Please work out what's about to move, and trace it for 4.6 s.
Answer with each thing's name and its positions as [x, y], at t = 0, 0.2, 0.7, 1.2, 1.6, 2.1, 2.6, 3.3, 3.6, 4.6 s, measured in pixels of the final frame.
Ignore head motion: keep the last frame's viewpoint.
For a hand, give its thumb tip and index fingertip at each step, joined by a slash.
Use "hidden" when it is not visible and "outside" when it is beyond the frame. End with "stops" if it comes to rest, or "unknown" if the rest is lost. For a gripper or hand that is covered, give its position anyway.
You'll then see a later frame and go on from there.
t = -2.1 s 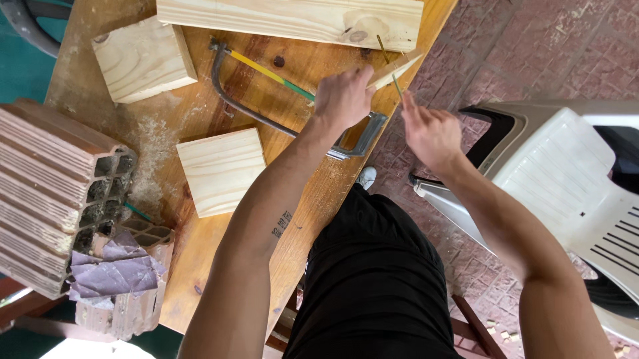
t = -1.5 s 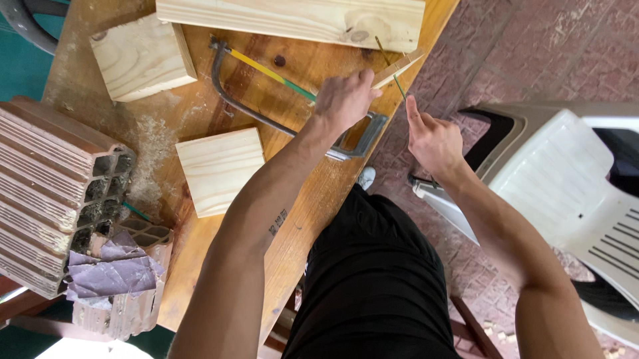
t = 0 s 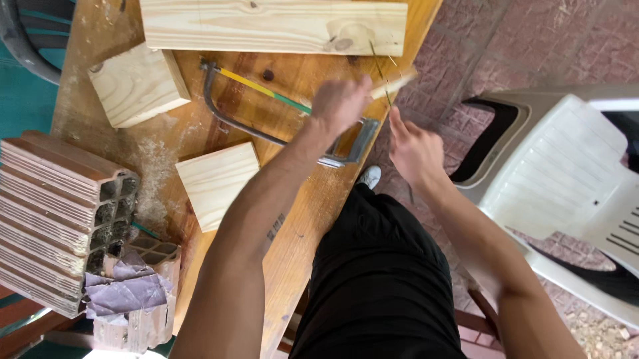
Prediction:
small square pine board with a saw cut: [387, 87] [385, 88] [390, 84] [385, 80] [387, 86] [358, 69] [297, 180] [286, 219] [294, 221] [295, 219]
loose yellow-green hacksaw blade: [390, 110] [390, 110] [396, 110] [392, 106] [387, 97] [365, 99] [311, 195] [296, 238] [316, 243] [322, 243]
left hand: [368, 101]/[364, 91] [367, 104]/[360, 90] [371, 88]/[361, 85] [373, 98]/[363, 74] [366, 92]/[361, 86] [341, 97]/[332, 86] [291, 198]/[277, 194] [293, 244]/[285, 238] [292, 238]/[289, 236] [295, 233]/[282, 239]
right hand: [398, 134]/[390, 109] [396, 140]/[390, 116] [403, 129]/[394, 112] [398, 119]/[389, 109] [399, 112]/[386, 105] [372, 121]/[366, 110] [328, 211]/[314, 202] [311, 247]/[299, 241] [327, 250]/[317, 244] [335, 247]/[327, 247]

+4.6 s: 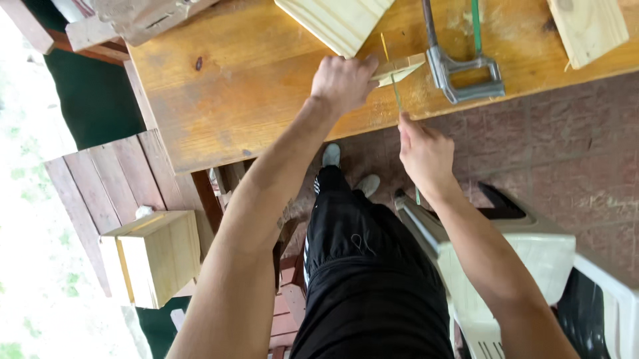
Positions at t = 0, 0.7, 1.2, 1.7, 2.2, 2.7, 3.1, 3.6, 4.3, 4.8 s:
loose yellow-green hacksaw blade: [400, 110] [398, 105] [399, 97] [401, 105] [394, 80] [401, 110] [397, 95] [396, 113] [395, 98] [396, 89]
right hand: [404, 125]/[400, 118] [396, 118]/[397, 104] [399, 114]/[399, 104] [399, 119]/[401, 107] [391, 92]/[394, 78] [400, 126]/[401, 113] [396, 109]/[396, 98] [402, 134]/[396, 114] [397, 116]/[394, 100] [400, 106]/[395, 97]

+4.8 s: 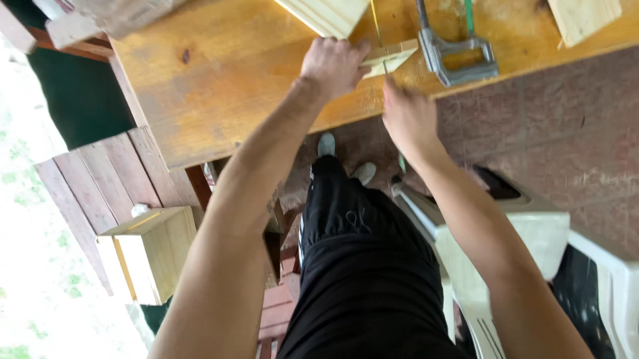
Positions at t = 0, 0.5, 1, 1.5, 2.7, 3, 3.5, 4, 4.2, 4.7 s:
small square pine board with a saw cut: [385, 60] [384, 56] [380, 49] [377, 45] outside [352, 24] [328, 71] [329, 74] [331, 78] [344, 80]
loose yellow-green hacksaw blade: [386, 74] [389, 96] [395, 92] [400, 103] [428, 158] [494, 134] [409, 87] [405, 86] [384, 93] [390, 82]
left hand: [367, 70]/[353, 63] [368, 65]/[351, 55] [364, 59]/[351, 45] [367, 53]/[349, 34] outside [325, 51]/[317, 44] [308, 97]/[324, 88] [304, 100]/[308, 76] [314, 95]/[292, 57] [350, 119]/[340, 78]
right hand: [391, 91]/[386, 82] [393, 121]/[388, 105] [415, 117]/[418, 108] [401, 125]/[411, 142] [446, 196]/[443, 204] [443, 166]/[440, 174] [404, 119]/[406, 117] [387, 118]/[394, 114] [371, 119]/[380, 116] [381, 111]/[386, 107]

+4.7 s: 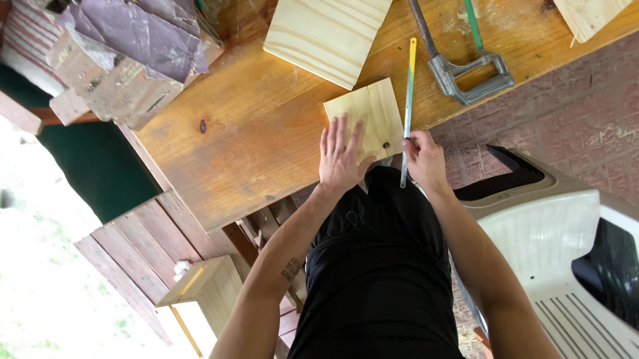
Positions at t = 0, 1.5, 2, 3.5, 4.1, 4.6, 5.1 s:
small square pine board with a saw cut: [364, 123] [398, 101] [389, 106] [402, 95] [407, 102] stops
loose yellow-green hacksaw blade: [408, 114] [423, 75] [408, 96] [411, 111] [411, 111] [416, 115] [415, 116]
left hand: [376, 158]/[360, 121] [384, 106]/[376, 94] [371, 121]/[364, 109] [391, 114]/[378, 102] [392, 124]/[384, 112] [390, 116]/[381, 109] [393, 111]/[375, 107]
right hand: [404, 142]/[408, 138] [433, 115]/[432, 101] [423, 125]/[416, 111] [422, 140]/[419, 125] [422, 142]/[418, 125] [421, 148]/[420, 124] [432, 147]/[425, 127]

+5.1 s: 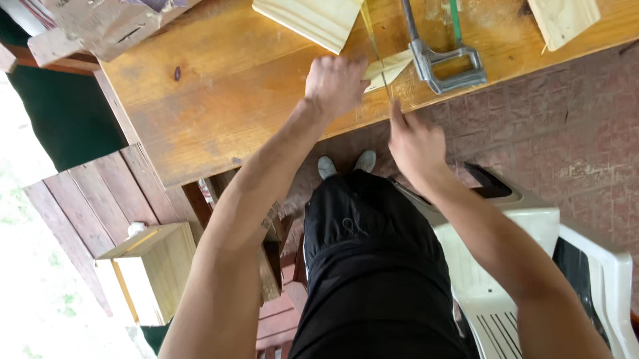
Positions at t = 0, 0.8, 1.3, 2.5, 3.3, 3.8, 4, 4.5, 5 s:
small square pine board with a saw cut: [382, 72] [383, 69] [385, 72] [394, 95] [356, 81] [356, 81] [362, 74] [362, 68] [369, 71]
loose yellow-green hacksaw blade: [386, 87] [389, 85] [385, 77] [400, 94] [355, 99] [347, 98] [347, 87] [337, 66] [341, 61]
left hand: [367, 84]/[351, 78] [362, 88]/[356, 81] [366, 90]/[357, 82] [375, 86]/[397, 64] [362, 128]/[360, 114] [354, 127]/[341, 107] [348, 113]/[340, 106] [339, 93]/[330, 91] [323, 87]/[366, 47]
right hand: [399, 122]/[394, 98] [400, 116]/[393, 96] [393, 118]/[388, 94] [400, 113]/[404, 120] [355, 131]/[360, 132] [380, 101]/[383, 100] [384, 114]/[376, 106] [368, 106]/[351, 89] [362, 113]/[353, 92]

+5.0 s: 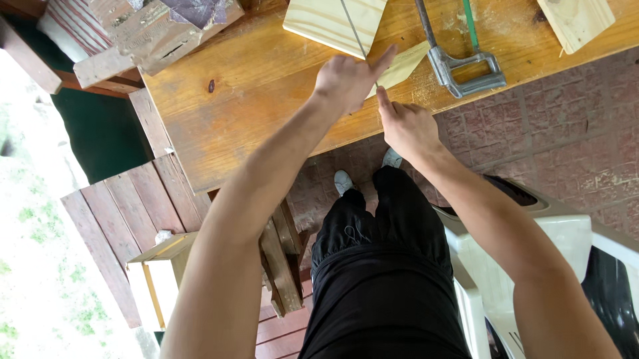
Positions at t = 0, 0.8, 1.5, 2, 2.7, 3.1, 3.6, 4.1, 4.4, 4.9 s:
loose yellow-green hacksaw blade: [366, 62] [373, 69] [374, 79] [374, 70] [375, 79] [372, 66] [392, 106] [385, 95] [371, 60] [371, 67]
left hand: [350, 87]/[391, 47] [350, 92]/[401, 53] [363, 84]/[394, 44] [357, 82]/[398, 44] [349, 89]/[399, 48] [357, 95]/[404, 62] [355, 82]/[395, 43] [356, 86]/[396, 49] [357, 89]/[401, 48] [359, 83]/[398, 46]
right hand: [387, 111]/[379, 90] [392, 123]/[386, 96] [399, 133]/[385, 104] [395, 114]/[382, 89] [389, 130]/[383, 97] [386, 106]/[376, 88] [419, 165]/[415, 152] [410, 158]/[401, 140] [384, 101]/[377, 82] [391, 114]/[382, 93]

